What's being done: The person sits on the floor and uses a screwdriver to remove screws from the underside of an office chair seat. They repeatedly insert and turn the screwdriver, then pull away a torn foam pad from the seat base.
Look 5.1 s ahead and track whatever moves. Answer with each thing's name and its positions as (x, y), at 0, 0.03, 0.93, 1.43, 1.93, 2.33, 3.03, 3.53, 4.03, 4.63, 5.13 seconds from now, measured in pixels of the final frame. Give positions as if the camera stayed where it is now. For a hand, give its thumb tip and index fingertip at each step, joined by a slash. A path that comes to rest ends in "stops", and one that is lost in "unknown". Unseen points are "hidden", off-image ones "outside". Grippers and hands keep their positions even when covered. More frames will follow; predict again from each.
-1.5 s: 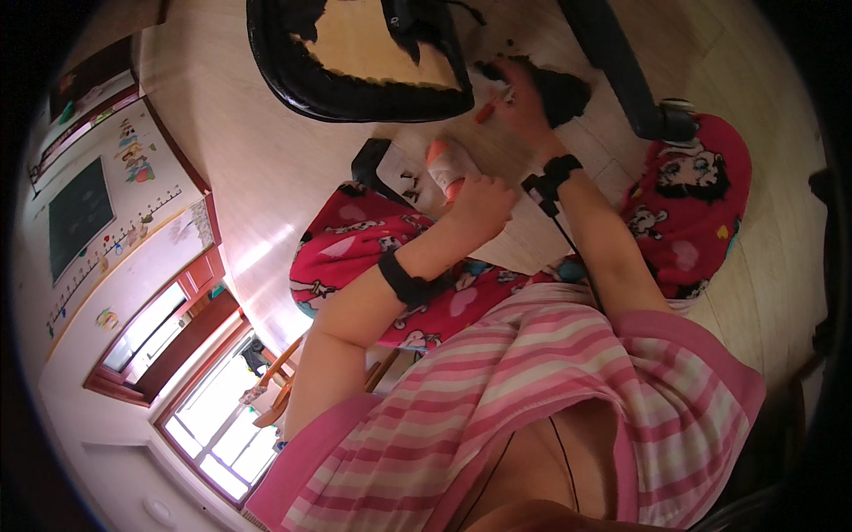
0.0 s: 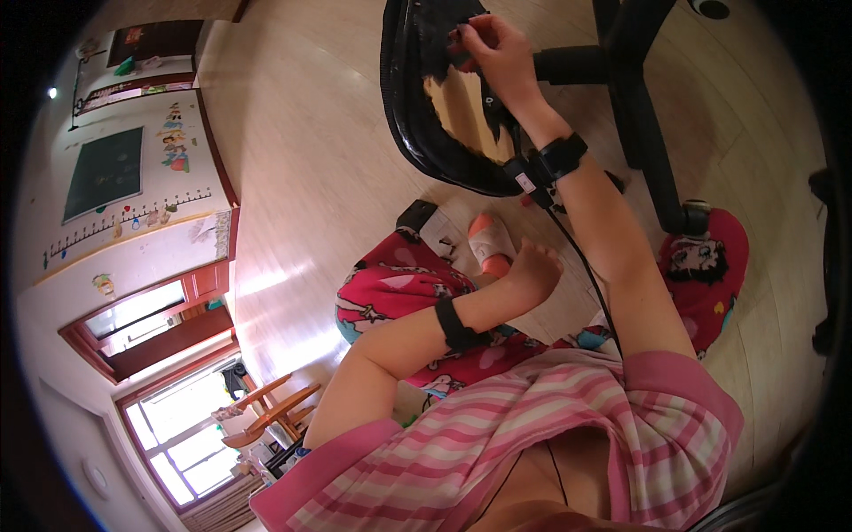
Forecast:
torn black fabric seat liner: (438, 40) (439, 40) (438, 45) (441, 47) (452, 18) (444, 29) (437, 35) (438, 9) (442, 18) (444, 8) (445, 3)
right hand: (458, 36)/(457, 30) (463, 34)/(460, 30) (470, 106)/(466, 76) (471, 80)/(469, 66) (469, 23)/(465, 17) (434, 30)/(444, 18) (432, 59)/(427, 28) (424, 4)/outside (438, 27)/(427, 8) (430, 12)/(424, 4) outside

